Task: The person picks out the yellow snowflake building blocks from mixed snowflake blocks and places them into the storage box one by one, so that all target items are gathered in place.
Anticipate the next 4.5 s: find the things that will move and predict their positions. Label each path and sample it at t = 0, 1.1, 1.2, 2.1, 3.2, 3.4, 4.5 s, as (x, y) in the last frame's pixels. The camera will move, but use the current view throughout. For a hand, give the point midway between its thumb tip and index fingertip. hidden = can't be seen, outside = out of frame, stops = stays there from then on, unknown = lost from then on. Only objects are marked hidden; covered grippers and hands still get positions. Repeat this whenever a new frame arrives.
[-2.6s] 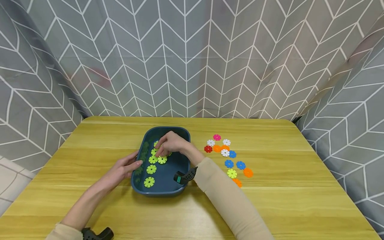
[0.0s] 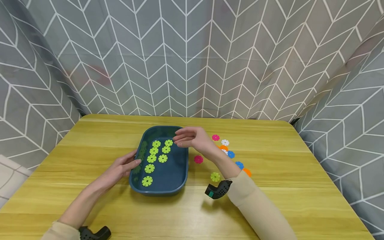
yellow snowflake block: (215, 177) (215, 177) (215, 177) (215, 177) (213, 175) (214, 175) (209, 168)
right hand: (174, 139) (199, 149) (201, 152) (213, 170) (211, 176) (211, 177) (207, 170)

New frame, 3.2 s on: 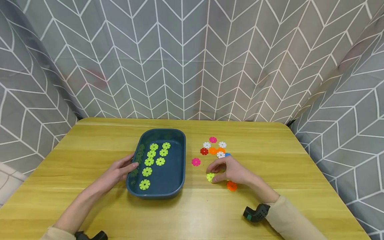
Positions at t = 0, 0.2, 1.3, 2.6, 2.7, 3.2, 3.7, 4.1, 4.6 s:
yellow snowflake block: (211, 177) (211, 177) (206, 170) (195, 155) (192, 153) (174, 152) (159, 151) (154, 150) (152, 154)
right hand: (208, 178) (209, 179) (204, 172) (195, 153) (191, 151) (173, 149) (158, 148) (152, 147) (149, 151)

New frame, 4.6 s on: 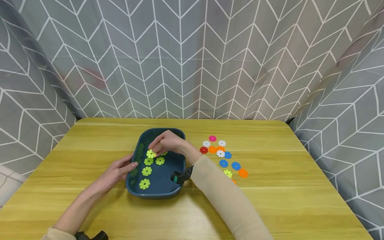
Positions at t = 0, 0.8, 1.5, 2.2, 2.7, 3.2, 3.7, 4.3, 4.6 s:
yellow snowflake block: (151, 154) (156, 166) (158, 168) stops
right hand: (148, 150) (150, 163) (150, 165) (150, 165) (150, 165) (150, 164) (148, 164) (146, 154) (152, 146)

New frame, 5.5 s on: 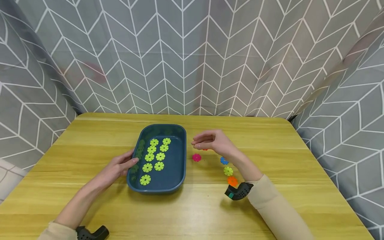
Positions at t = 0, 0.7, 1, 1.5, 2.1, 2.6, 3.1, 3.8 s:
right hand: (193, 144) (215, 159) (224, 164) (227, 169) (226, 172) stops

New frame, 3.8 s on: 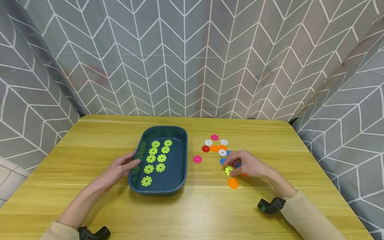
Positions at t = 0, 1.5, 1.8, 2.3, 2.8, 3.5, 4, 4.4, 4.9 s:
yellow snowflake block: (229, 171) (213, 164) (209, 160) (204, 155) (199, 154) (191, 153) (179, 155) (168, 156) (160, 156)
right hand: (225, 173) (212, 163) (209, 159) (204, 154) (201, 152) (191, 151) (177, 153) (167, 153) (157, 152)

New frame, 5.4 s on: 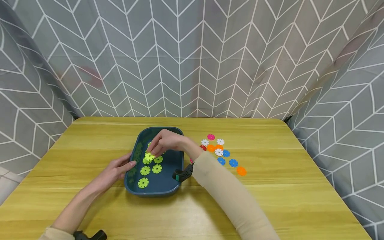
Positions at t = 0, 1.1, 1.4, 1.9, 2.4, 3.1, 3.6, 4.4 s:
yellow snowflake block: (149, 156) (147, 168) (146, 172) (153, 177) (154, 180) (155, 184) stops
right hand: (147, 154) (143, 165) (143, 168) (145, 173) (145, 174) (141, 164) (153, 150) (186, 145)

